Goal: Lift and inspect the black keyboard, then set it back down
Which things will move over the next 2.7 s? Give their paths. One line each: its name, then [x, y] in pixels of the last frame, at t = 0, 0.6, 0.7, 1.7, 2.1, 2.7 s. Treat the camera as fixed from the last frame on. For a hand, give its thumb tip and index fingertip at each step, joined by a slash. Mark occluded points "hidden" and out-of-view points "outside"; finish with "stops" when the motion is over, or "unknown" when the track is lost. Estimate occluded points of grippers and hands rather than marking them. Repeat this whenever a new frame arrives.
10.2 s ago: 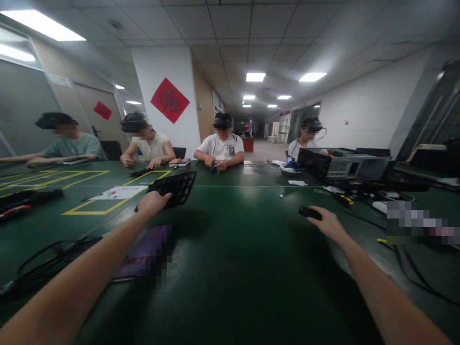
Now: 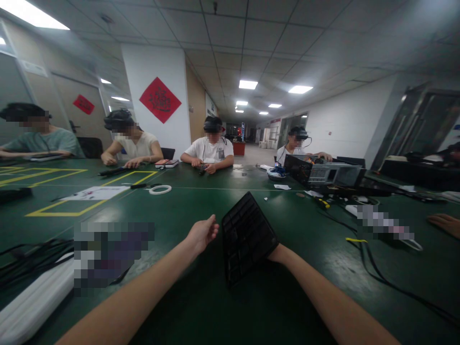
left hand: [216, 218]/[215, 221] [232, 235]/[233, 233] [233, 236]/[233, 233] [232, 236]/[233, 237] [229, 230]/[231, 227] [239, 244]/[236, 233]

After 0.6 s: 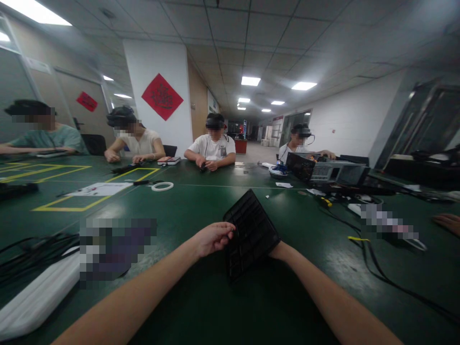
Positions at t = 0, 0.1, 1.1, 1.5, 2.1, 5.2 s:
black keyboard: [249, 233] [250, 233] [252, 234] [252, 234] [252, 233] [138, 204]
left hand: [233, 232]/[234, 229] [234, 232]/[234, 230] [233, 233]/[234, 234] [230, 227]/[232, 224] [240, 240]/[237, 230] [144, 203]/[129, 208]

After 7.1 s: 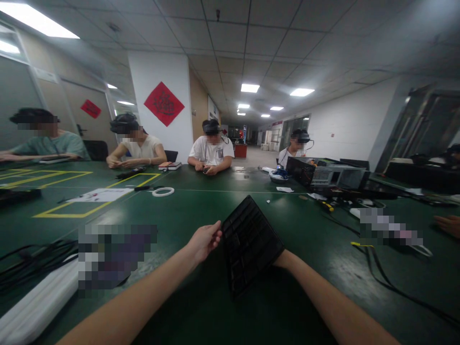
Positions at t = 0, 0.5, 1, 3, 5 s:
black keyboard: hidden [251, 243] [252, 244] [240, 227] [162, 209]
black computer mouse: hidden hidden hidden [254, 248] [298, 224]
left hand: [222, 223]/[220, 228] [235, 235]/[232, 238] [235, 238]/[234, 244] [227, 229]/[223, 226] [173, 210]/[163, 211]

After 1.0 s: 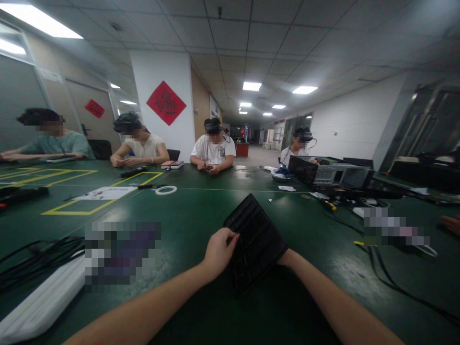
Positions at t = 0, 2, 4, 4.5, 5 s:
black keyboard: [254, 241] [242, 225] [165, 207] [231, 206] [250, 231]
black computer mouse: hidden [256, 246] [300, 223] [272, 221] hidden
left hand: [237, 236]/[236, 242] [229, 227]/[225, 224] [176, 208]/[166, 209] [228, 214]/[222, 214] [249, 241]/[245, 225]
right hand: [255, 247]/[245, 238] [251, 254]/[243, 237] [300, 224]/[304, 217] [272, 227]/[271, 215] [256, 242]/[253, 227]

